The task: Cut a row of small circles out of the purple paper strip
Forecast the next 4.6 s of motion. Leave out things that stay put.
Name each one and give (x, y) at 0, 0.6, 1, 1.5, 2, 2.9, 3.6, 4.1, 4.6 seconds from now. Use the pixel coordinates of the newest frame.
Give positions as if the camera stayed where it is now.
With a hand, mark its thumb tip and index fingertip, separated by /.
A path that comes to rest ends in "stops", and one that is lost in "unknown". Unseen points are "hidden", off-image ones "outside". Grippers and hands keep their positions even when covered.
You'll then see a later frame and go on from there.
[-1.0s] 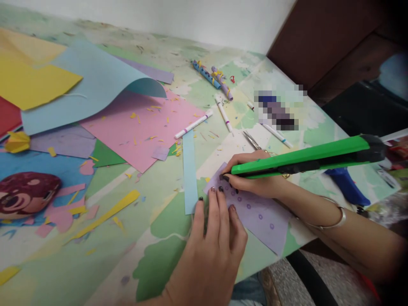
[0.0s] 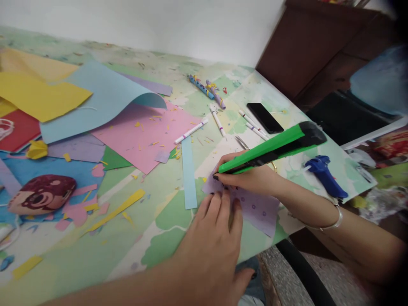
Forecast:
green and black utility knife: (271, 150) (285, 176) (289, 178) (291, 178) (291, 177) (293, 180) (285, 164) stops
left hand: (257, 268)/(240, 203) (234, 265)/(239, 211) (235, 262)/(240, 211) (235, 263)/(239, 211) (237, 261)/(240, 211) (237, 261)/(239, 210) (237, 258)/(239, 209) stops

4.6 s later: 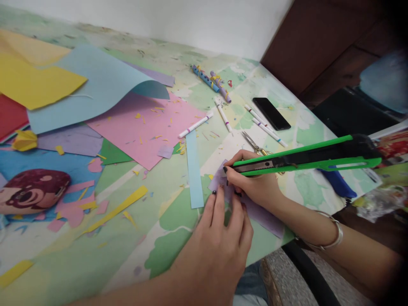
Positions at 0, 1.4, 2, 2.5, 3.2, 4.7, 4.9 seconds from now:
left hand: (249, 260)/(248, 209) (246, 260)/(248, 211) (244, 262)/(247, 212) stops

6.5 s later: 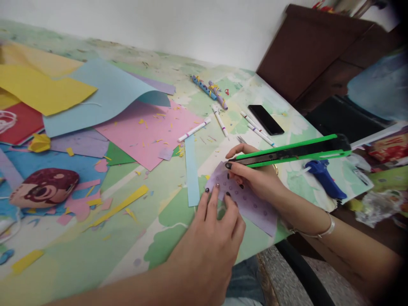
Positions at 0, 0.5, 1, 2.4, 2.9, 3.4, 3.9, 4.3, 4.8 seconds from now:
green and black utility knife: (290, 152) (283, 156) (286, 159) (282, 151) (283, 150) (283, 151) (284, 151) (288, 159) (286, 157)
left hand: (238, 259)/(238, 212) (233, 240)/(233, 207) (231, 233)/(231, 206) (232, 231)/(232, 206) (232, 229)/(232, 206) (234, 233)/(233, 205) (233, 229)/(231, 205) (233, 230)/(232, 205) (232, 232)/(231, 205)
right hand: (228, 164)/(230, 158) (226, 175)/(225, 172) (226, 176)/(223, 174) (220, 174)/(219, 170) (219, 174)/(219, 172) (221, 174)/(219, 171) (222, 174)/(219, 171) (221, 177)/(218, 174) (224, 174)/(221, 172)

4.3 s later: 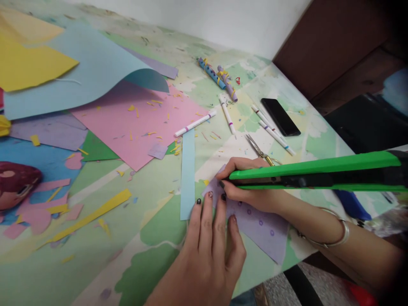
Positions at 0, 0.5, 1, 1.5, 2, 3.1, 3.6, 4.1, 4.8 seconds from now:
green and black utility knife: (316, 174) (315, 172) (318, 173) (318, 169) (315, 170) (319, 174) (313, 168) (309, 166) (304, 162)

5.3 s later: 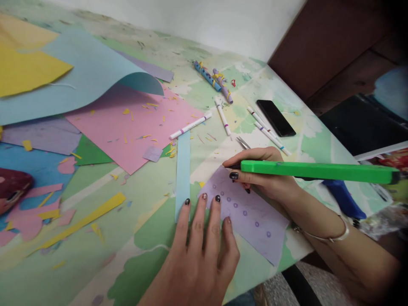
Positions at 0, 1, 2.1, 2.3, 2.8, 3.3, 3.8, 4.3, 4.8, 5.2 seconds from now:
green and black utility knife: (316, 171) (291, 160) (293, 164) (293, 164) (293, 163) (291, 155) (292, 156) (293, 157) stops
left hand: (225, 255)/(228, 224) (226, 250)/(227, 225) (229, 245)/(227, 226) (229, 244)/(227, 225) (228, 243)/(226, 225) (228, 245)/(227, 224) stops
right hand: (231, 178)/(226, 164) (227, 186)/(233, 181) (226, 184)/(234, 183) (225, 184)/(235, 184) (225, 183)/(235, 183) (222, 181)/(237, 181) (222, 179)/(240, 183) (220, 179)/(236, 184) (221, 177)/(238, 184) (222, 177)/(237, 184)

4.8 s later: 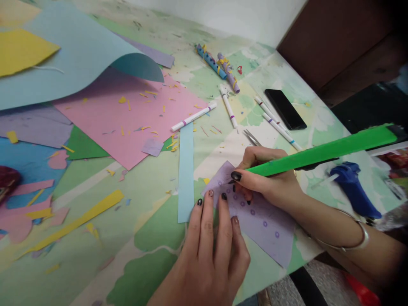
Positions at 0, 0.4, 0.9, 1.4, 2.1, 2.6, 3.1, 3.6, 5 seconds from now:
green and black utility knife: (319, 153) (319, 153) (318, 155) (308, 154) (283, 134) (284, 134) (285, 133) (288, 134) (291, 136)
right hand: (228, 174)/(247, 182) (230, 174)/(246, 182) (229, 175)/(248, 183) (230, 181)/(245, 179) (226, 180)/(229, 177) (232, 182)/(230, 178) (232, 183)/(230, 179) (225, 180)/(229, 178) (227, 181)/(230, 179)

